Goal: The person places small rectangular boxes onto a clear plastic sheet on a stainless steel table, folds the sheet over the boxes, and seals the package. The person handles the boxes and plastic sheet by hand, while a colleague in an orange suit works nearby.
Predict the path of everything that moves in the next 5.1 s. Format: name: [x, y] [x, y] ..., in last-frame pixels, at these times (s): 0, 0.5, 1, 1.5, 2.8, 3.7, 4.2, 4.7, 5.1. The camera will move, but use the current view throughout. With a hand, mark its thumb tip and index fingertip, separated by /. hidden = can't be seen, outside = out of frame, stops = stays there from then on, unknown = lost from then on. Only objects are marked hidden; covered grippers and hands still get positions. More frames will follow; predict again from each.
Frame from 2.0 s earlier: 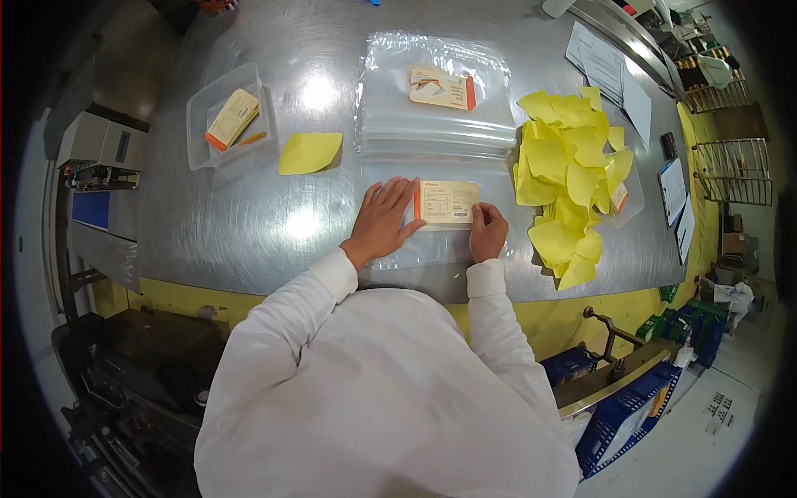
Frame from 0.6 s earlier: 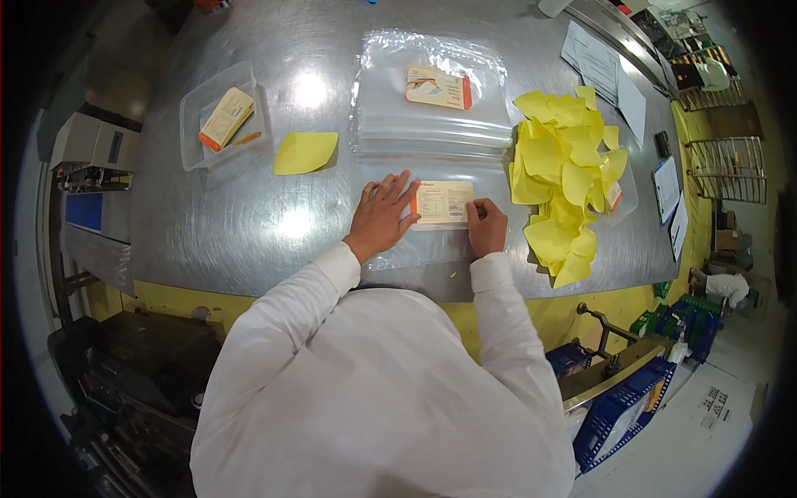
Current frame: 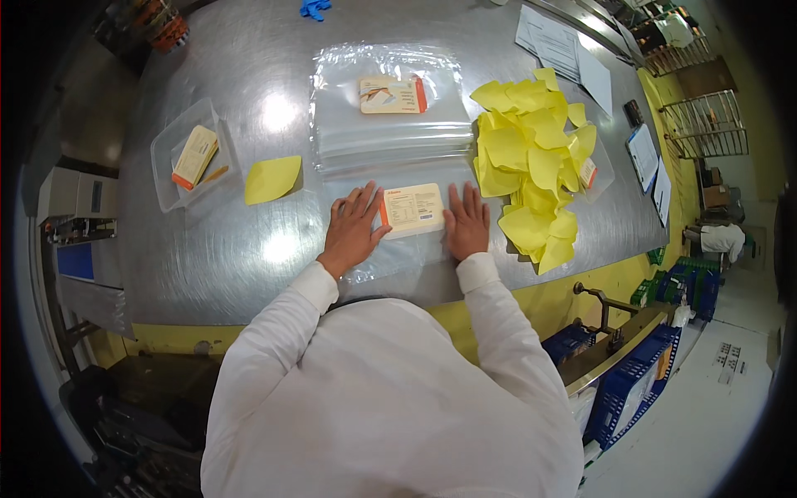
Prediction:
clear plastic bag: [405, 244] [408, 218] [390, 99] stops
stack of cream labels: [194, 157] [194, 157] [194, 157] [203, 145] [303, 233] [336, 247] [255, 247] stops
cream label with orange edge: hidden hidden hidden hidden hidden hidden [340, 220] [325, 208] [324, 208]
left hand: [387, 228]/[382, 191] [371, 252]/[377, 239] [247, 76]/[247, 78] [219, 163]/[189, 134] [307, 234]/[281, 208] [340, 251]/[324, 214] [341, 235]/[333, 214] [352, 232]/[328, 212] [353, 234]/[328, 214]
right hand: [446, 212]/[453, 186] [500, 207]/[496, 191] [510, 212]/[504, 202] [498, 210]/[495, 202] [489, 205]/[485, 200] [347, 241]/[341, 241] [363, 223]/[361, 225] [367, 237]/[361, 237] [366, 237]/[361, 237]

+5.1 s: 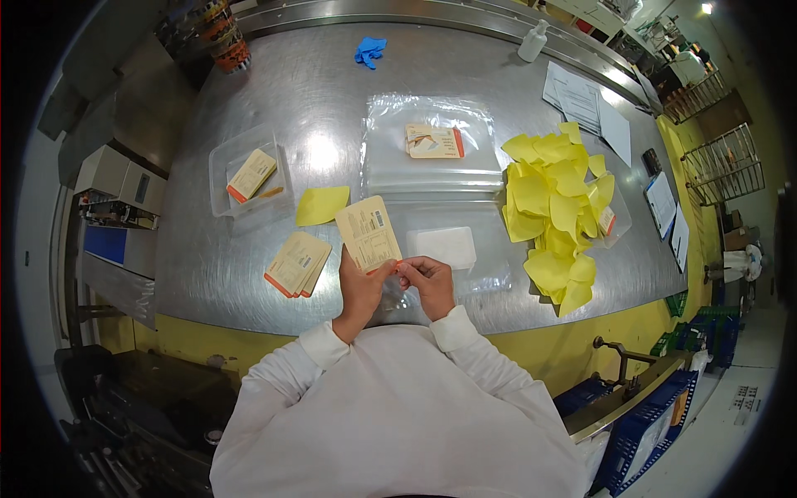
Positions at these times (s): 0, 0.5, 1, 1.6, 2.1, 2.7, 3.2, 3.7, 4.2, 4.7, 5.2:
cream label with orange edge: [369, 235] [366, 234] [371, 239] [377, 228] [389, 225] [388, 226] [385, 228] [404, 256] [434, 262] [447, 249] [452, 248]
left hand: [393, 260]/[372, 241] [386, 260]/[363, 232] [391, 266]/[367, 238] [389, 266]/[380, 248] [401, 263]/[399, 255] [399, 264]/[398, 256] [396, 265]/[393, 260] [385, 250]/[383, 250] [400, 277]/[401, 271] [414, 278]/[405, 225] [417, 281]/[410, 229]
right hand: [403, 265]/[398, 266] [395, 264]/[393, 267] [387, 268]/[390, 269] [397, 268]/[394, 270] [411, 270]/[409, 268] [409, 270]/[406, 268] [407, 272]/[402, 270] [434, 261]/[432, 264] [468, 257]/[459, 258] [473, 247]/[483, 241] [478, 243]/[486, 241]

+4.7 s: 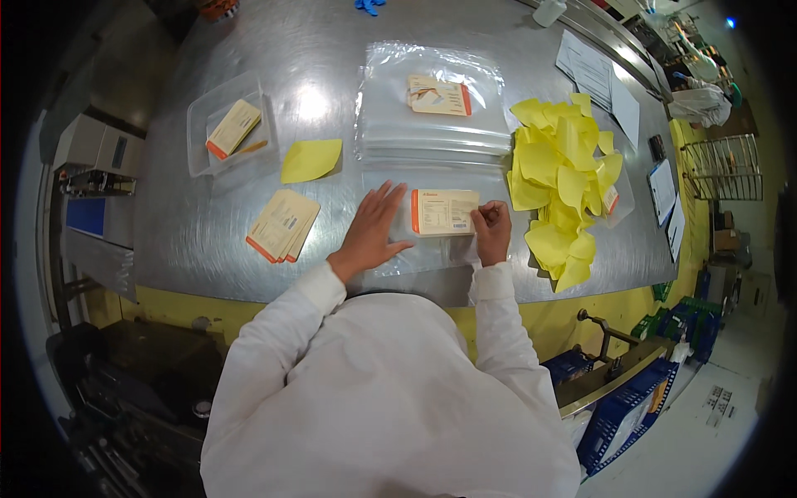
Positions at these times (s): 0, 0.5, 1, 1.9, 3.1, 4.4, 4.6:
cream label with orange edge: [445, 212] [450, 211] [450, 212] [443, 216] [428, 187] hidden hidden
left hand: [409, 242]/[403, 185] [412, 246]/[406, 189] [414, 245]/[409, 188] [417, 237]/[416, 198] [391, 215]/[406, 201] [343, 44]/[343, 49] [315, 108]/[314, 107]
right hand: [473, 212]/[484, 207] [477, 208]/[486, 206] [476, 208]/[486, 208] [479, 233]/[483, 206] [486, 227]/[486, 223] [491, 255]/[502, 245] [494, 257]/[504, 247]

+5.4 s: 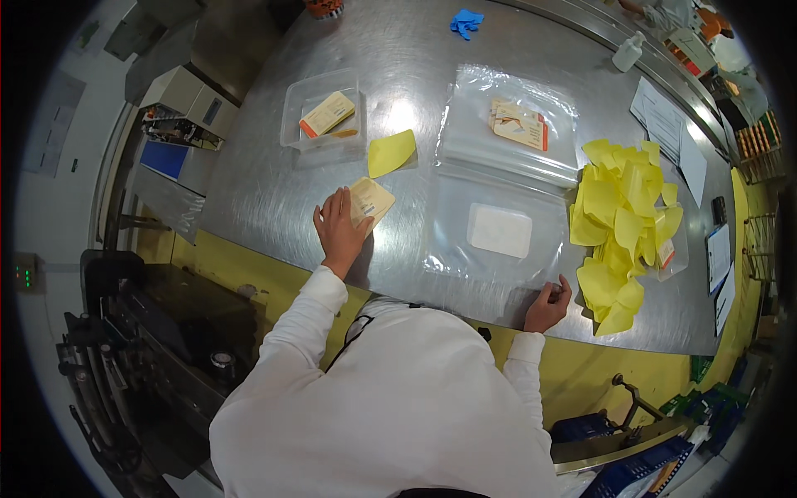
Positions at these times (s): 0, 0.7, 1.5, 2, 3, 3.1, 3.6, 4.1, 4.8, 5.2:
cream label with orange edge: hidden [453, 210] [486, 203] [503, 210] [481, 223] [474, 217] [495, 238] [512, 235] [506, 242] [503, 238]
yellow backing paper: hidden hidden hidden hidden [495, 234] [516, 236] hidden hidden hidden hidden
left hand: [368, 220]/[346, 189] [458, 208]/[453, 193] [496, 253]/[497, 223] [503, 255]/[506, 216] [466, 229]/[463, 227] [447, 205]/[446, 204] [459, 245]/[464, 239] [474, 249]/[480, 198] [477, 251]/[483, 204] [477, 244]/[486, 211]
right hand: [550, 284]/[560, 276] [477, 257]/[477, 253] [497, 254]/[490, 254] [501, 260]/[499, 263] [499, 248]/[496, 254] [554, 241]/[544, 244] [530, 260]/[524, 261] [542, 247]/[543, 246] [533, 250]/[534, 251] [539, 241]/[546, 244]

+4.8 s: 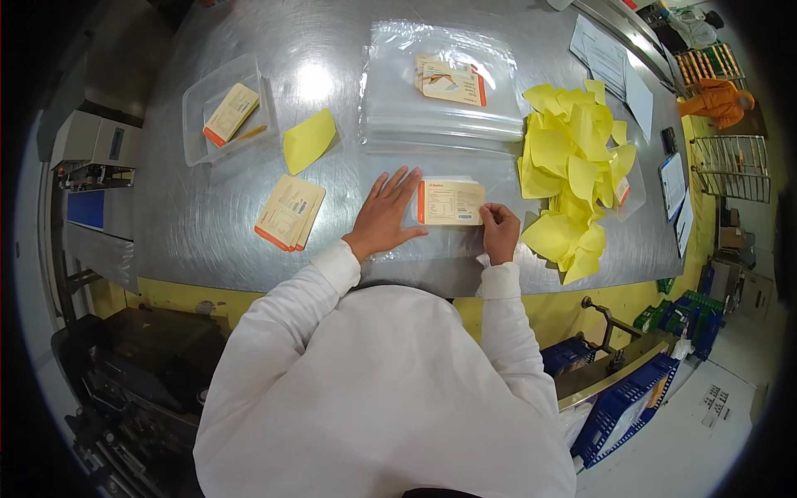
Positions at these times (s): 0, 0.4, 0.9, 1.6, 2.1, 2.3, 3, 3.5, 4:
cream label with orange edge: hidden hidden hidden hidden hidden hidden [407, 172] [423, 174] [416, 176]
left hand: [424, 226]/[421, 174] [422, 217]/[426, 180] [394, 245]/[412, 220] [334, 46]/[337, 47] [314, 223]/[284, 194] [315, 219]/[285, 193] [429, 179]/[398, 152] [429, 202]/[423, 171] [436, 215]/[431, 202]
right hand: [483, 208]/[483, 209] [489, 200]/[496, 201] [481, 222]/[490, 195] [535, 219]/[527, 205] [527, 220]/[522, 208] [528, 219]/[521, 208] [415, 230]/[415, 225] [441, 217]/[436, 218] [441, 224]/[434, 217]

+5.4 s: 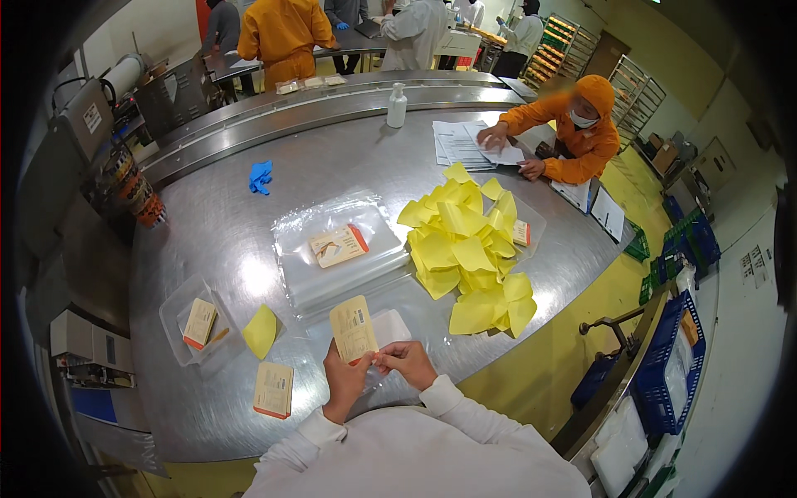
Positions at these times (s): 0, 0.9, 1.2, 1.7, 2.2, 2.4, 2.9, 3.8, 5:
cream label with orange edge: [354, 330] [353, 330] [349, 321] [356, 322] [328, 321] [354, 323] [400, 326] [388, 333] [383, 335]
clear plastic bag: [395, 327] [395, 327] [395, 327] [395, 327] [395, 327] [395, 327] [395, 327] [395, 327] [376, 341]
left hand: [371, 351]/[356, 337] [372, 356]/[340, 325] [374, 346]/[329, 311] [371, 345]/[336, 315] [306, 340]/[305, 336] [333, 348]/[333, 344] [360, 366]/[335, 329] [371, 355]/[352, 324] [349, 363]/[353, 362]
right hand: [379, 358]/[376, 357] [379, 359]/[376, 361] [385, 350]/[379, 350] [386, 349]/[385, 351] [480, 281]/[474, 284] [441, 303]/[433, 308] [430, 318]/[428, 319] [416, 320]/[417, 320] [457, 304]/[448, 295]

